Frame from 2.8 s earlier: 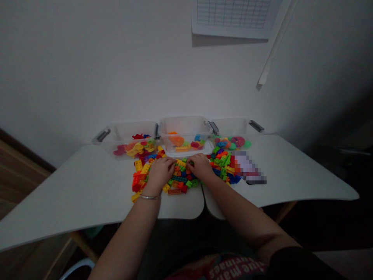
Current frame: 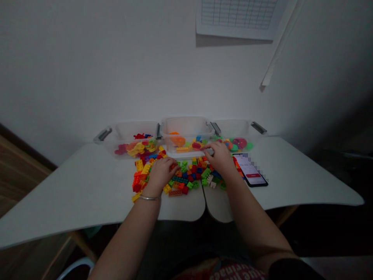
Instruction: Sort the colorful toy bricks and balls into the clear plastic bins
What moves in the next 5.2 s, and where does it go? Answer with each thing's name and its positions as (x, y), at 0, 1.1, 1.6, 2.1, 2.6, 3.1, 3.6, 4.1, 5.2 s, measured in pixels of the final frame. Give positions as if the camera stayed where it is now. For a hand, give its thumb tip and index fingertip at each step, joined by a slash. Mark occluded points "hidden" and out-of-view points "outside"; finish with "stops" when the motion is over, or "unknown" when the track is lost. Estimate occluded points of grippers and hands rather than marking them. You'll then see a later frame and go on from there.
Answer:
small yellow brick: hidden (205, 155) (191, 157) (186, 162) (190, 159) (209, 127) hidden hidden hidden
small lime green brick: hidden hidden hidden (180, 165) (177, 162) (172, 159) (173, 160) (174, 159) (185, 162)
left hand: (178, 167)/(176, 166) (175, 166)/(176, 166) (179, 164)/(178, 158) (182, 168)/(182, 163) (176, 165)/(176, 159) (174, 161)/(171, 157) (175, 163)/(174, 158) (174, 162)/(172, 155) (177, 165)/(179, 161)
right hand: (206, 151)/(204, 149) (207, 158)/(205, 155) (191, 159)/(192, 155) (185, 165)/(188, 162) (189, 160)/(193, 158) (210, 131)/(211, 124) (203, 137)/(201, 133) (195, 147)/(194, 136) (186, 163)/(186, 159)

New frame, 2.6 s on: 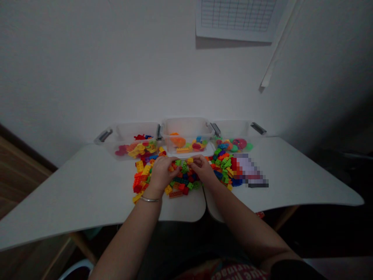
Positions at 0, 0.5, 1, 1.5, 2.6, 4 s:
small yellow brick: (190, 160) (209, 128) hidden hidden hidden hidden
small lime green brick: (178, 163) (172, 160) (174, 161) (174, 159) (186, 162) (202, 141)
left hand: (177, 165)/(177, 160) (175, 162)/(171, 158) (175, 164)/(174, 159) (174, 162)/(173, 156) (177, 166)/(179, 162) (176, 168)/(179, 167)
right hand: (190, 161)/(193, 159) (210, 132)/(211, 125) (203, 138)/(201, 134) (195, 148)/(194, 137) (186, 164)/(187, 159) (202, 141)/(198, 133)

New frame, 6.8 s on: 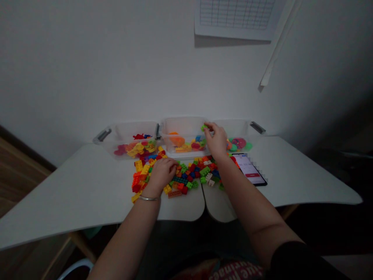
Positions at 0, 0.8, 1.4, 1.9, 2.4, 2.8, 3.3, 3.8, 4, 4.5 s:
lime green brick: (203, 128) (202, 142) (202, 142) (202, 142) hidden hidden hidden hidden hidden hidden
small yellow square brick: hidden hidden hidden hidden (190, 161) (191, 158) (206, 130) (202, 132) hidden hidden
right hand: (206, 129)/(204, 125) (199, 138)/(198, 131) (191, 166)/(190, 165) (189, 164)/(189, 162) (189, 163)/(188, 160) (190, 159)/(188, 156) (208, 133)/(208, 131) (206, 135)/(203, 133) (204, 135)/(201, 134) (193, 157)/(189, 154)

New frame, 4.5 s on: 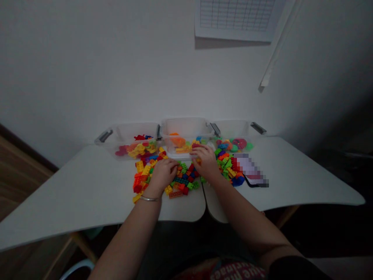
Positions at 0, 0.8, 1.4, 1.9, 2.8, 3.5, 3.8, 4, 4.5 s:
red brick: (191, 168) (191, 168) (190, 168) (189, 166) (190, 166) (205, 136) (203, 129) (197, 144) (197, 144)
right hand: (194, 158)/(190, 155) (193, 168)/(189, 162) (193, 167)/(189, 164) (193, 168)/(190, 165) (192, 167)/(190, 166) (208, 141)/(206, 141) (208, 133)/(205, 131) (205, 136)/(202, 134) (208, 145)/(206, 140)

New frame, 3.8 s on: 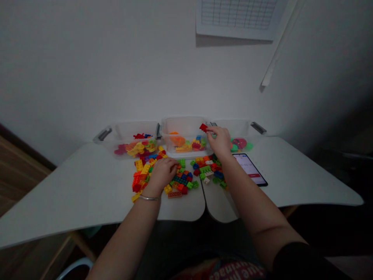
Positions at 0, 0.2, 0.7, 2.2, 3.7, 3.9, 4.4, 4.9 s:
red brick: (203, 128) (198, 142) stops
small white brick: (206, 180) (206, 180) (206, 180) (206, 180) (194, 171) (190, 162) (139, 133) hidden
left hand: (176, 166)/(179, 165) (175, 166)/(179, 165) (176, 166)/(179, 165) (176, 166)/(179, 165) (201, 173)/(200, 172) (193, 163)/(193, 161) (144, 130)/(144, 127) (152, 135)/(148, 140)
right hand: (208, 132)/(206, 130) (205, 135)/(202, 133) (209, 144)/(206, 139) (215, 180)/(210, 173) (202, 173)/(200, 170) (203, 174)/(199, 170) (203, 177)/(198, 175) (203, 177)/(198, 175)

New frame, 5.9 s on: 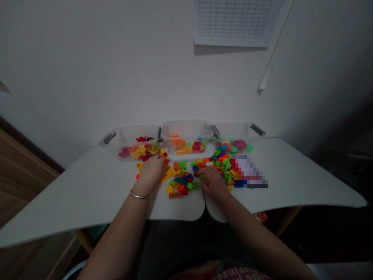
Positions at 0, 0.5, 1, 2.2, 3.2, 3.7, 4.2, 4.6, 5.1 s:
yellow brick: hidden (165, 165) (183, 164) hidden hidden hidden hidden hidden hidden
thin orange brick: hidden hidden hidden hidden hidden (175, 164) (174, 164) (171, 159) (173, 137)
left hand: (166, 165)/(166, 163) (164, 166)/(170, 162) (184, 166)/(185, 161) (173, 139)/(176, 132) (175, 166)/(175, 167) (177, 165)/(176, 164) (176, 165)/(175, 164) (172, 160)/(172, 153) (170, 143)/(172, 140)

